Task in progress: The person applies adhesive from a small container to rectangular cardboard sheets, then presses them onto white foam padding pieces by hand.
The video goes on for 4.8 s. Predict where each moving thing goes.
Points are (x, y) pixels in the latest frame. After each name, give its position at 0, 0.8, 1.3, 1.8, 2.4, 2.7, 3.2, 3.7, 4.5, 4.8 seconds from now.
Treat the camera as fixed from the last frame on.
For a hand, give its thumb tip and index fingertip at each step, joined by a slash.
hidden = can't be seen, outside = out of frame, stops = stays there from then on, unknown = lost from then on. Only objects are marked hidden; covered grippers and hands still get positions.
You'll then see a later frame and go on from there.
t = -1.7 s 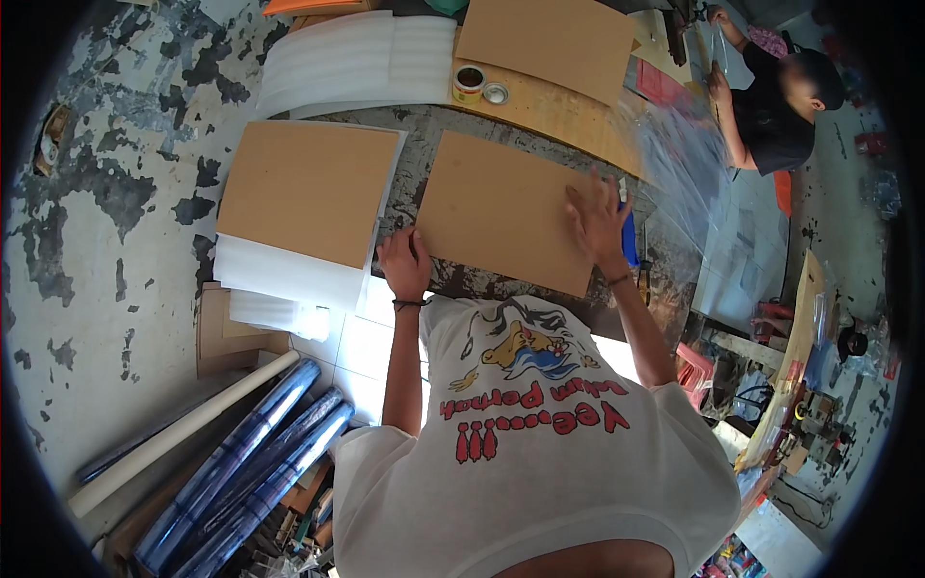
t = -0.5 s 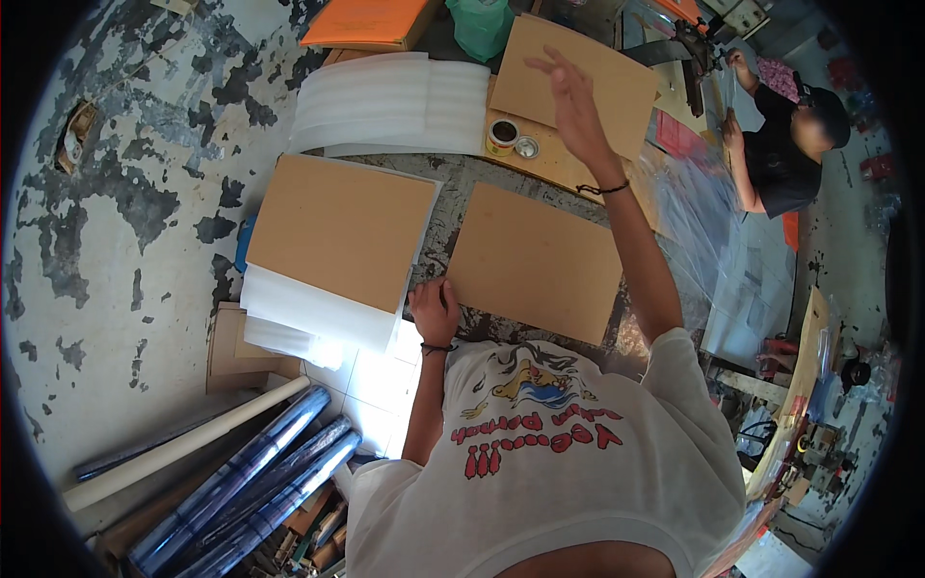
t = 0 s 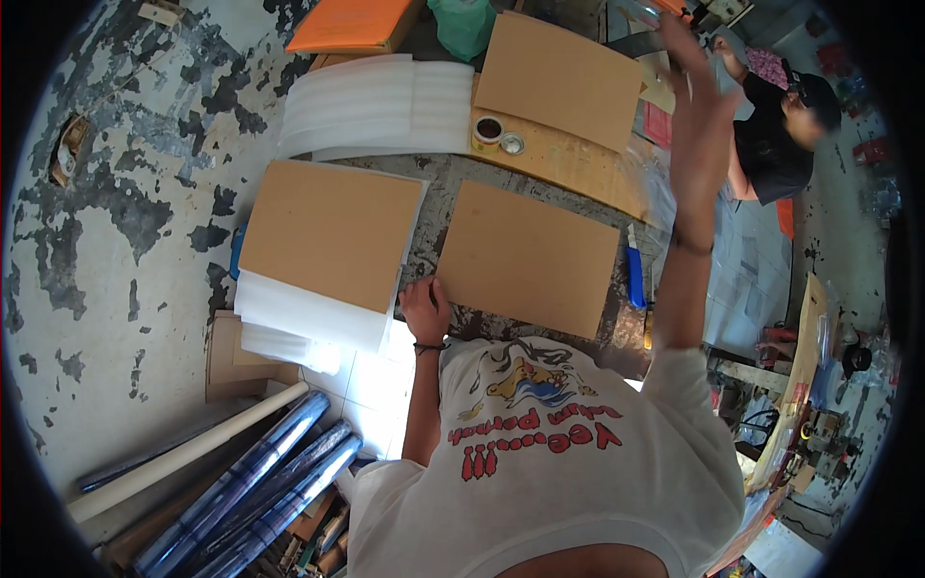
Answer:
left hand: (437, 280)/(435, 279) (437, 279)/(434, 276) (440, 277)/(436, 273) (436, 278)/(434, 274) (438, 282)/(435, 279) (444, 286)/(441, 282) (456, 288)/(454, 283) stops
right hand: (722, 98)/(662, 46) (571, 318)/(576, 296) (542, 293)/(544, 272) (527, 337)/(528, 317) (497, 154)/(506, 135) (486, 150)/(497, 136) (542, 84)/(510, 99) (678, 36)/(590, 3) (535, 324)/(543, 302) (543, 297)/(549, 274)

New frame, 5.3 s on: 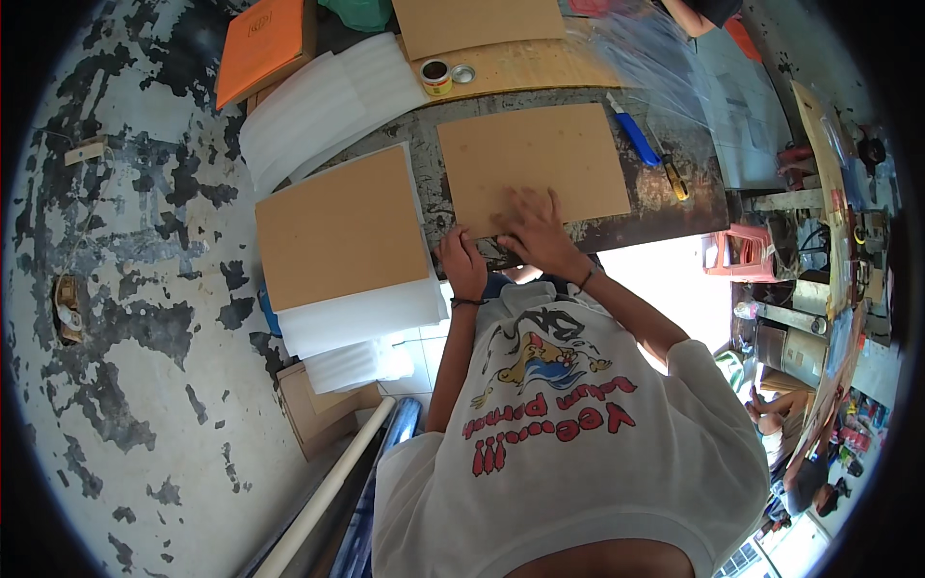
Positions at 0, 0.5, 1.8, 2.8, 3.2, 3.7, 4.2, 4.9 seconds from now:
white foam sheet: (301, 118) (301, 118) (301, 118) (318, 105) (314, 100) (321, 51) (526, 72) (590, 183)
left hand: (466, 234)/(465, 227) (471, 232)/(469, 226) (475, 230)/(465, 225) (387, 102)/(376, 95) (342, 73)/(345, 83) (322, 42)/(328, 44) (572, 135)/(573, 129) (494, 186)/(498, 183)
right hand: (503, 243)/(498, 220) (591, 222)/(592, 199) (558, 134)/(553, 121) (539, 132)/(552, 137) (541, 136)/(550, 133) (562, 121)/(556, 114) (604, 106)/(594, 107) (651, 162)/(656, 132)

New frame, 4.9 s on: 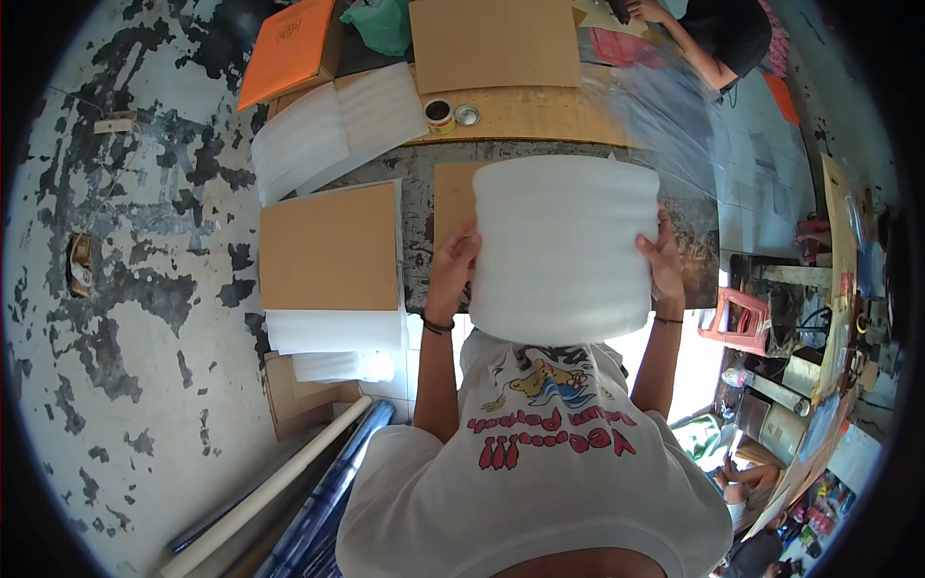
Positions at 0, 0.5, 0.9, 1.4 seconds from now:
white foam sheet: (564, 249) (526, 224) stops
left hand: (471, 236)/(479, 231) (444, 209)/(430, 196) stops
right hand: (632, 235)/(650, 201) (587, 214)/(616, 183) stops

